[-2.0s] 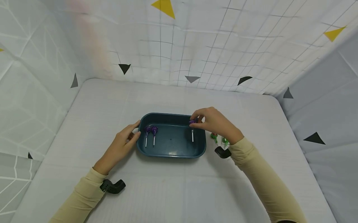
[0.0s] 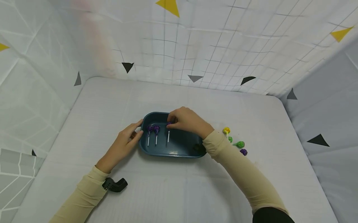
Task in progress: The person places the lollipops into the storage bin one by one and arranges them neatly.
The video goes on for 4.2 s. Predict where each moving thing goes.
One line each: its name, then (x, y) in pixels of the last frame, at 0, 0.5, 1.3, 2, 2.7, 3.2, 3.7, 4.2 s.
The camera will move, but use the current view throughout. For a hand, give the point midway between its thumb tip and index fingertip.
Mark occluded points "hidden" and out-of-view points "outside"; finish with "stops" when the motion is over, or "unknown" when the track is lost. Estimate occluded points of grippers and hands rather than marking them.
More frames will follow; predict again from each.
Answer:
right hand: (171, 126) (166, 128) (164, 129) (165, 129) (165, 129) (167, 128) (175, 124) (188, 126)

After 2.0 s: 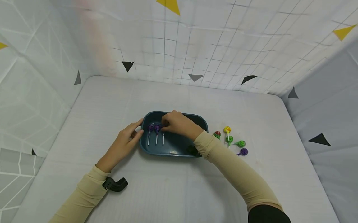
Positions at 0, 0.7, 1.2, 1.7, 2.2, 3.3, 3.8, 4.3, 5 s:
right hand: (165, 129) (165, 129) (168, 127) (176, 123) (189, 125) (226, 131) (240, 138) (250, 147) (246, 152)

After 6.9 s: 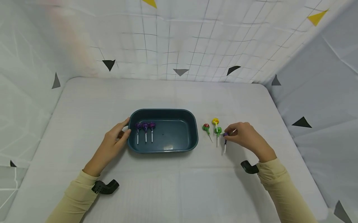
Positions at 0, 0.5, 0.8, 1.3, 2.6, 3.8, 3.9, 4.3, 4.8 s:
purple lollipop: (225, 139) (221, 133) (217, 129) (212, 126) (190, 127) (174, 129) (174, 129) (170, 128) (165, 130)
right hand: (229, 137) (224, 131) (220, 127) (215, 124) (192, 124) (177, 126) (176, 126) (172, 125) (167, 126)

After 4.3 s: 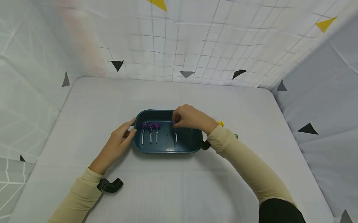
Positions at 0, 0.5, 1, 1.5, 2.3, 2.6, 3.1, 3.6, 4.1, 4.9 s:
purple lollipop: (175, 129) (170, 131) (164, 131) stops
right hand: (177, 126) (172, 126) (167, 127) (166, 128) (165, 128) (165, 128) (166, 127) (166, 127) (168, 125) (185, 121)

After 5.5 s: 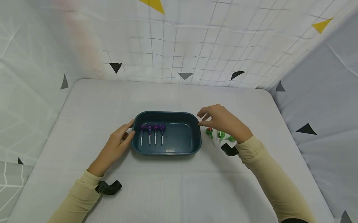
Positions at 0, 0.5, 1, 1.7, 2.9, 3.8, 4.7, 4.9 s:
yellow lollipop: (219, 128) (219, 128) (219, 128) (218, 128) (216, 124) (208, 122) (196, 123) (194, 124)
right hand: (203, 122) (217, 121) (222, 123) (221, 127) (218, 122) (210, 120) (198, 122) (195, 122)

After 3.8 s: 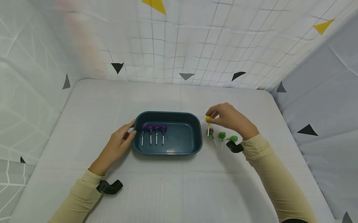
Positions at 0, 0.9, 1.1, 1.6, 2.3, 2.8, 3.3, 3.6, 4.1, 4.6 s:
yellow lollipop: (209, 122) (197, 123) (195, 124) (187, 125) (179, 127) (174, 130) (171, 131) stops
right hand: (211, 121) (199, 122) (196, 123) (189, 123) (181, 125) (176, 127) (173, 129) stops

